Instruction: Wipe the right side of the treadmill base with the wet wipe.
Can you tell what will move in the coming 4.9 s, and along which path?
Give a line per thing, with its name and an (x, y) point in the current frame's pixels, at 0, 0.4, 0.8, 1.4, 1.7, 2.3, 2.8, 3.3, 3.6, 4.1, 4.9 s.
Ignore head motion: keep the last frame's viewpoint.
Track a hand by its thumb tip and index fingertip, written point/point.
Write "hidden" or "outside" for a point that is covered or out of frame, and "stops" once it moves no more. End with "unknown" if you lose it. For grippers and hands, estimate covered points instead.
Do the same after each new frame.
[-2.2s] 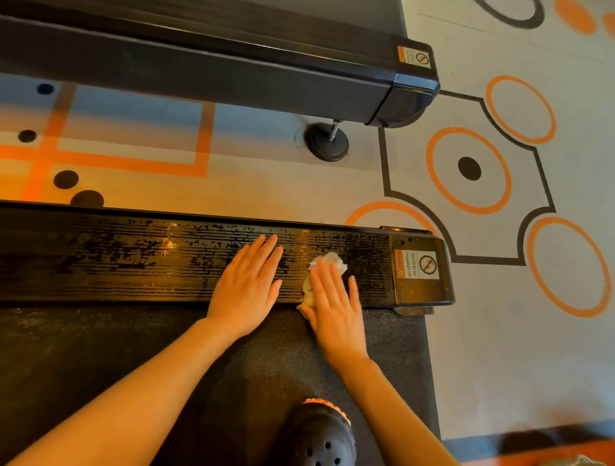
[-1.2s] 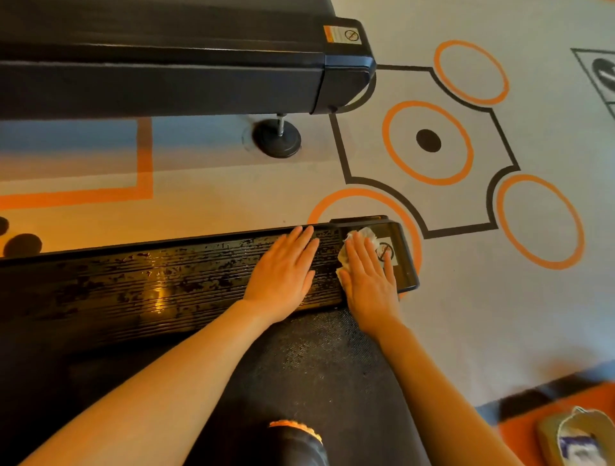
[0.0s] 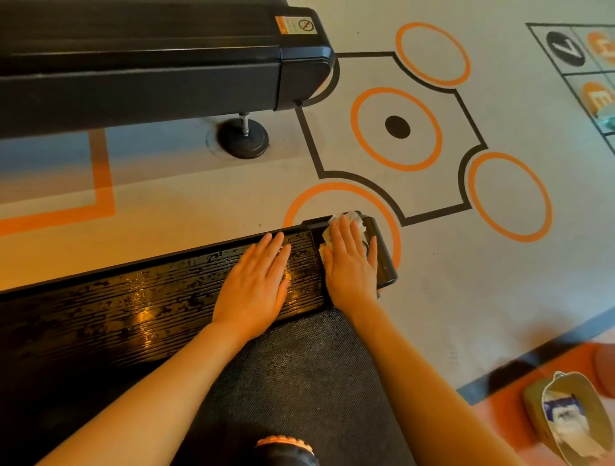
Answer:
white wet wipe: (344, 233) (352, 246) (360, 266) (365, 270) (359, 227) (374, 235) (361, 285) (355, 292) (360, 289) (346, 296) (356, 286)
right hand: (327, 243)/(335, 216) (335, 258)/(343, 231) (339, 278)/(353, 251) (345, 283)/(360, 256) (353, 236)/(361, 210) (362, 251)/(373, 226) (342, 296)/(361, 274) (336, 296)/(361, 280) (343, 295)/(369, 278) (328, 303)/(355, 284) (339, 291)/(366, 271)

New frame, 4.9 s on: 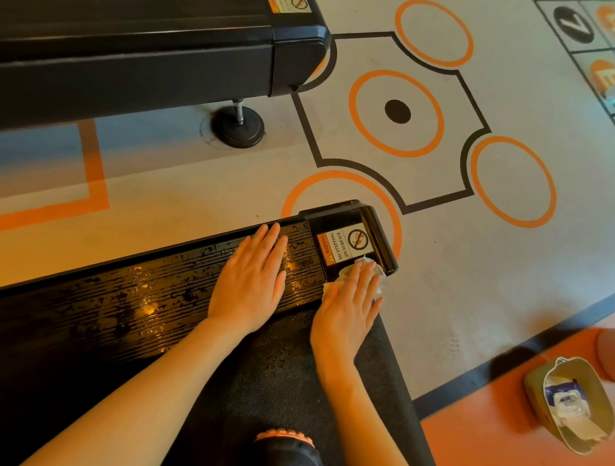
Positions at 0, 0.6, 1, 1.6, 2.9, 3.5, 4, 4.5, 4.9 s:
white wet wipe: (356, 277) (328, 217) (335, 217) (336, 236) (316, 252) (325, 250) (463, 396) outside outside
left hand: (283, 268)/(277, 237) (283, 268)/(277, 238) (283, 269)/(276, 238) (283, 269)/(278, 239) (277, 270)/(274, 236) (285, 235)/(290, 211) (403, 287)/(413, 265) outside/(564, 441) outside
right hand: (338, 282)/(365, 262) (312, 230)/(307, 211) (318, 228)/(311, 210) (321, 248)/(326, 223) (315, 258)/(314, 245) (321, 257)/(322, 245) (447, 408)/(452, 396) outside outside

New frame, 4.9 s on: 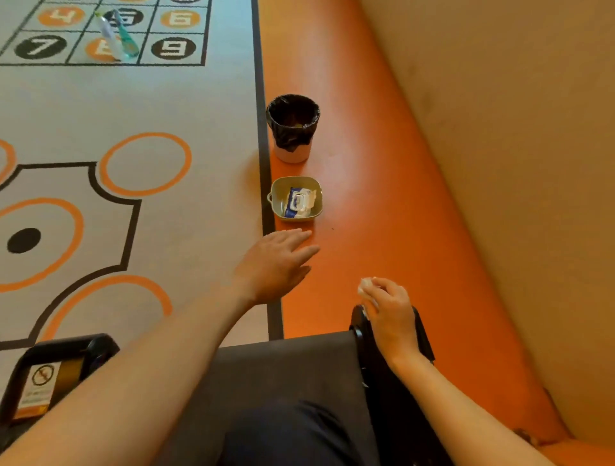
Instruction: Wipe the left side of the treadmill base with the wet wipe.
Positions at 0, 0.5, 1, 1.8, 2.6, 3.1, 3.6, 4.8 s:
white wet wipe: (366, 287) (434, 302) (413, 337) (404, 346) (411, 341) (410, 344) (405, 339) (398, 318)
left hand: (301, 272)/(310, 248) (392, 254)/(409, 240) (395, 308)/(412, 300) (394, 354)/(406, 354) (394, 343)/(413, 347) (396, 347)/(415, 354) (397, 352)/(414, 352) (399, 325)/(415, 306)
right hand: (362, 288)/(358, 284) (434, 301)/(436, 293) (410, 340)/(420, 329) (400, 389)/(421, 383) stops

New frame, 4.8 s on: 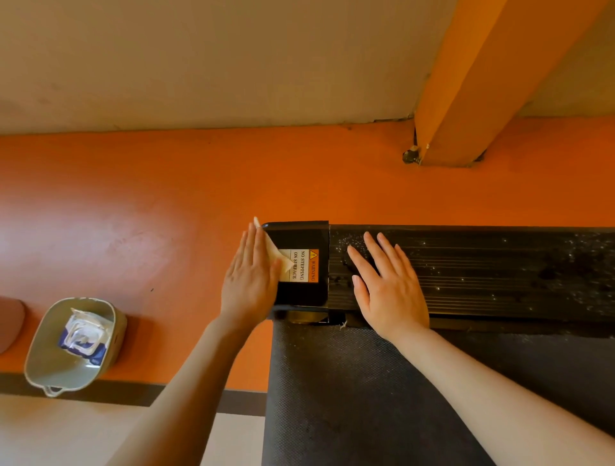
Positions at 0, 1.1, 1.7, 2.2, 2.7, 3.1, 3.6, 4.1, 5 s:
white wet wipe: (269, 253) (297, 288) (317, 241) (312, 246) (342, 241) (351, 255) (343, 254) (331, 259) (339, 260)
left hand: (278, 255)/(258, 225) (306, 303)/(299, 264) (326, 245)/(327, 217) (321, 246)/(315, 218) (365, 250)/(353, 224) (356, 277)/(357, 256) (355, 282)/(357, 258) (346, 274)/(345, 254) (350, 280)/(350, 270)
right hand: (356, 274)/(354, 249) (356, 273)/(354, 248) (356, 273)/(354, 247) (356, 273)/(353, 248) (392, 267)/(389, 242) stops

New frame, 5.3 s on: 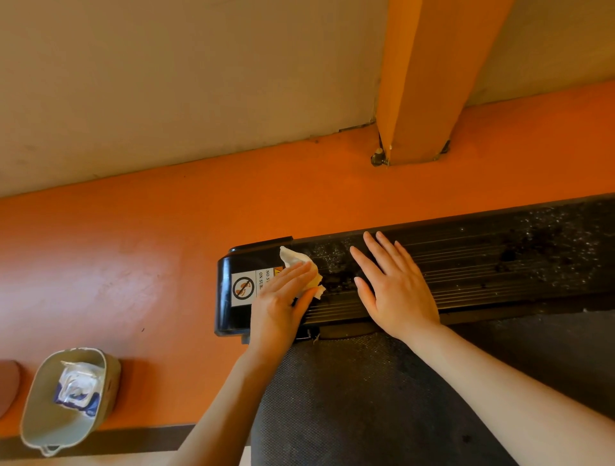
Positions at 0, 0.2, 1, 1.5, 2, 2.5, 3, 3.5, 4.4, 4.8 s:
white wet wipe: (302, 271) (301, 270) (308, 274) (312, 276) (308, 284) (320, 280) (325, 271) (317, 260) (329, 260) (342, 290)
left hand: (317, 288)/(315, 270) (312, 284)/(313, 262) (320, 291)/(320, 271) (319, 300)/(324, 271) (314, 309)/(319, 280) (328, 305)/(330, 274) (334, 295)/(333, 263) (331, 276)/(325, 246) (344, 278)/(337, 251) (356, 321)/(354, 287)
right hand: (358, 274)/(355, 249) (358, 274)/(355, 249) (358, 274)/(356, 249) (358, 274)/(356, 249) (367, 273)/(368, 241) (378, 278)/(380, 246) (378, 277)/(380, 246) (378, 278)/(379, 247) (379, 278)/(379, 246) (395, 276)/(395, 245)

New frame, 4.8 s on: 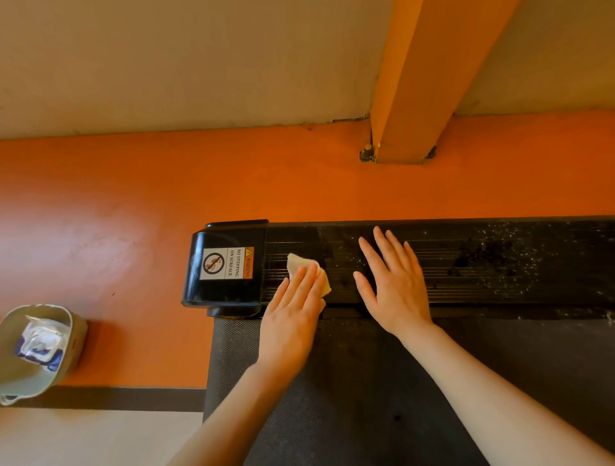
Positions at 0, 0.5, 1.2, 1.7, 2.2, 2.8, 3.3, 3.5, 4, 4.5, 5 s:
white wet wipe: (307, 276) (285, 239) (293, 240) (330, 257) (298, 250) (315, 232) (335, 235) (343, 259) (351, 262) (354, 257) (357, 244)
left hand: (316, 306)/(319, 274) (296, 251)/(293, 225) (298, 265)/(304, 236) (339, 279)/(339, 249) (317, 267)/(307, 235) (330, 246)/(323, 214) (354, 250)/(346, 217) (353, 288)/(352, 256) (360, 290)/(361, 255) (366, 283)/(361, 251) (372, 260)/(363, 227)
right hand: (357, 269)/(363, 240) (359, 270)/(363, 242) (359, 270)/(364, 242) (365, 268)/(367, 239) (385, 265)/(388, 237) (384, 265)/(388, 238) (384, 265)/(388, 238) (384, 266)/(387, 238) (401, 281)/(403, 245) (412, 273)/(412, 241) (411, 272)/(412, 241)

